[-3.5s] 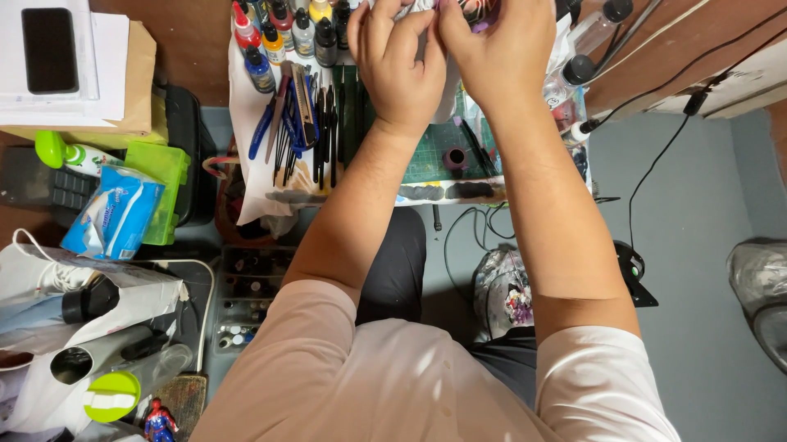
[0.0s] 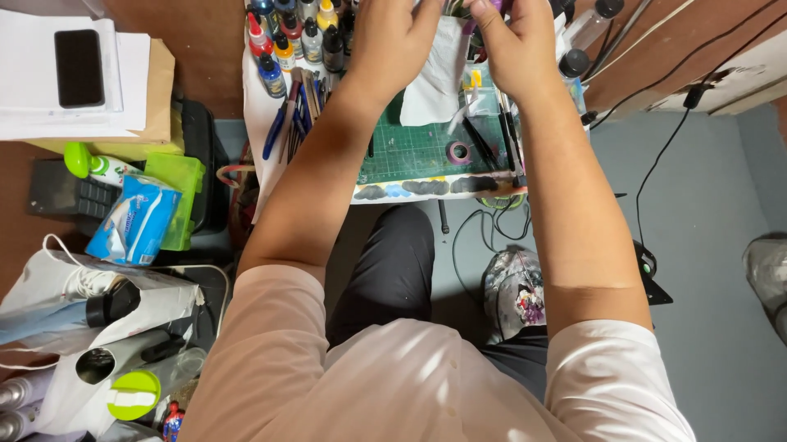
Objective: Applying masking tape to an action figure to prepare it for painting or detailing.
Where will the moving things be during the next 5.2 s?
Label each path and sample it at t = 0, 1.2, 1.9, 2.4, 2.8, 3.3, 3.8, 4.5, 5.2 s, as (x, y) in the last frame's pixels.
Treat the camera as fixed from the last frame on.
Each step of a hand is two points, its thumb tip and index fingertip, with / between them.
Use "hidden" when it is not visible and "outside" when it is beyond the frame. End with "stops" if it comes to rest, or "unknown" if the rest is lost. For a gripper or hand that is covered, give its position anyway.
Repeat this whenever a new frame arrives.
Spider-Man action figure wrapped in tissue and purple tape: (453, 17) (453, 20) (449, 23) (450, 21) (449, 20) (450, 21) (445, 34) stops
roll of purple masking tape: (457, 152) (457, 152) (457, 152) (457, 152) (457, 152) (457, 152) (457, 152) (476, 217) (487, 258)
left hand: outside/(419, 7) (437, 22)/outside (451, 21)/outside (445, 25)/outside (443, 29)/outside (447, 25)/outside (416, 50)/(407, 14) (477, 225)/(472, 218) (495, 254)/(476, 261)
right hand: outside (464, 29)/outside (457, 25)/outside (457, 23)/outside (454, 27)/(479, 2) (457, 30)/outside (508, 69)/(525, 49) (479, 222)/(485, 210) (511, 266)/(510, 270)

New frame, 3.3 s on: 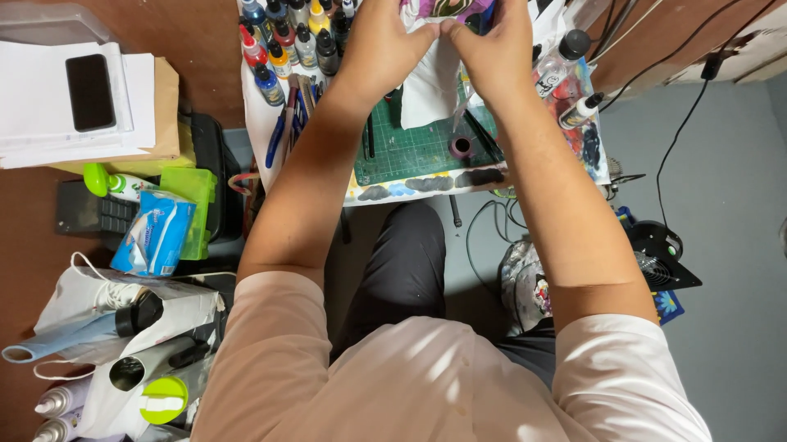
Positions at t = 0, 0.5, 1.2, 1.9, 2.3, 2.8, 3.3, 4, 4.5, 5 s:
Spider-Man action figure wrapped in tissue and purple tape: (440, 17) (437, 31) (437, 31) (437, 31) (437, 31) (437, 31) (437, 31) (437, 31) (459, 71) (493, 132)
roll of purple masking tape: (461, 146) (461, 146) (482, 213) (497, 253) hidden hidden hidden (474, 150) stops
strip of purple masking tape: hidden hidden hidden (512, 258) (501, 264) (522, 282) (545, 301) (538, 244) (532, 251) (580, 230)
left hand: (439, 22)/outside (406, 51)/(394, 16) (485, 221)/(479, 214) (506, 249)/(486, 257) (496, 263)/(483, 262) (497, 247)/(483, 257) (478, 165)/(481, 165) unknown
right hand: (449, 25)/outside (503, 62)/(519, 40) (486, 217)/(492, 205) (523, 260)/(522, 264) (492, 267)/(496, 257) (521, 299)/(512, 307) (548, 301)/(551, 285) (549, 250)/(551, 247) (539, 248)/(543, 243) (557, 264)/(597, 236)

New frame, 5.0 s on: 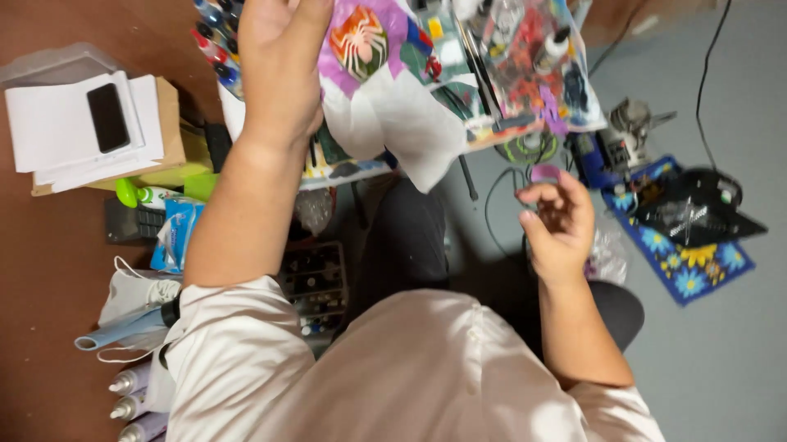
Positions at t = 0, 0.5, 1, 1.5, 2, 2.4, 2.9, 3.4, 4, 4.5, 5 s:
Spider-Man action figure wrapped in tissue and purple tape: (366, 74) (474, 219) (511, 242) (518, 238) (519, 241) (515, 231) (428, 227) (464, 225) (428, 243) (401, 264) (404, 263)
strip of purple masking tape: (545, 173) (604, 252) (538, 263) (525, 249) (529, 255) (561, 239) (462, 204) (459, 212) (455, 222) (417, 234) (418, 238)
left hand: outside (443, 170)/(445, 148) (519, 190)/(523, 179) (532, 189)/(534, 181) (537, 191)/(538, 186) (517, 179)/(521, 174) (394, 195)/(394, 189) (385, 213)/(385, 189) (370, 262)/(367, 247) (390, 271)/(384, 270) (401, 275)/(396, 269)
right hand: (526, 213)/(562, 177) (566, 273)/(618, 258) (531, 281)/(542, 271) (527, 270)/(531, 254) (518, 267)/(533, 258) (516, 267)/(571, 246) (447, 265)/(467, 207) (458, 247)/(505, 212) (437, 276)/(458, 222) (427, 283)/(417, 241) (425, 284)/(418, 244)

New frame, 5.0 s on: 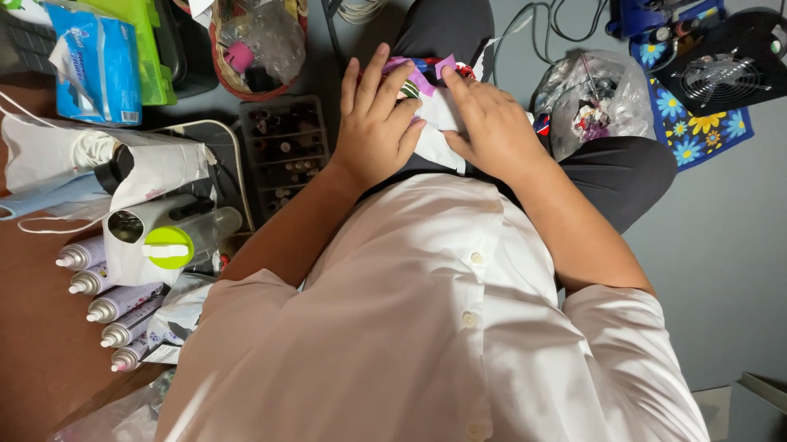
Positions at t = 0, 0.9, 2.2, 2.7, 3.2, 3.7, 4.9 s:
strip of purple masking tape: (445, 65) (447, 89) (446, 80) (440, 85) (433, 96) (447, 85) (430, 100)
left hand: (426, 115)/(417, 108) (431, 132)/(428, 112) (430, 139)/(429, 109) (427, 136)/(429, 111) (427, 137)/(428, 115) (437, 141)/(421, 99) (432, 133)/(424, 115)
right hand: (446, 135)/(448, 71) (455, 91)/(453, 86) (452, 78)/(454, 75) (444, 90)/(446, 77) (441, 91)/(442, 94) (456, 79)/(460, 78) (440, 93)/(438, 99)

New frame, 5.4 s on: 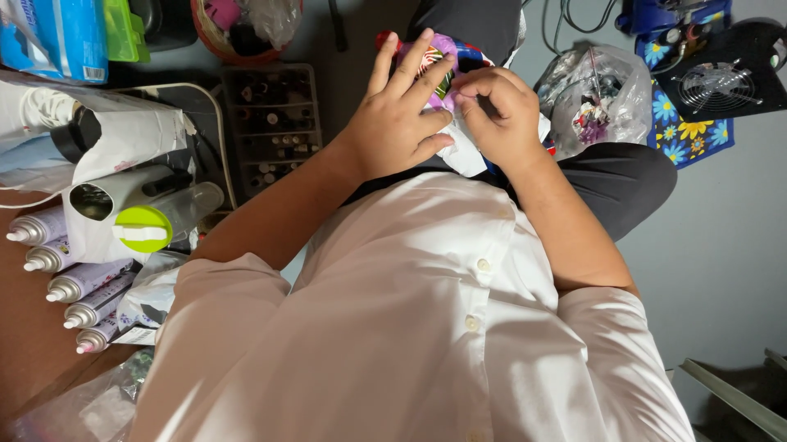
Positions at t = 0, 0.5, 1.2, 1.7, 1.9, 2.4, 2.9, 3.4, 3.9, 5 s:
left hand: (458, 134)/(436, 123) (457, 135)/(438, 123) (457, 139)/(448, 101) (459, 135)/(441, 106) (458, 134)/(437, 108) (458, 134)/(431, 112) (456, 135)/(432, 114) (456, 137)/(435, 113) (450, 135)/(439, 118) (452, 142)/(440, 103)

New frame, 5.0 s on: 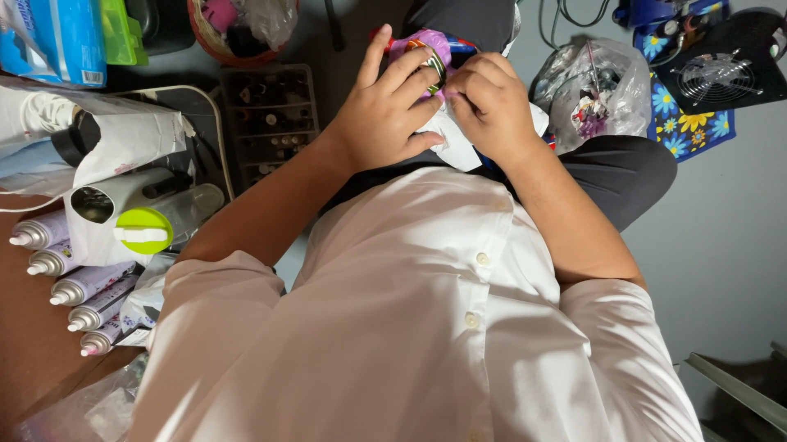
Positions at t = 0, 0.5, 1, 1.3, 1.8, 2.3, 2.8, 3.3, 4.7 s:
strip of purple masking tape: (449, 92) (446, 87) (441, 83) (451, 78) (453, 72) (447, 81) stops
left hand: (448, 139)/(436, 101) (449, 137)/(430, 102) (446, 135)/(430, 99) (449, 137)/(435, 95) (449, 141)/(438, 94) (449, 141)/(435, 97) (449, 138)/(438, 92) (443, 145)/(440, 53) (442, 141)/(445, 58)
right hand: (453, 85)/(452, 92) (453, 83)/(444, 87) (449, 77)/(447, 80) (449, 81)/(450, 75) (454, 79)/(459, 56) (456, 79)/(450, 70) (449, 95)/(450, 67) (450, 92)/(451, 67) (449, 109)/(444, 89)

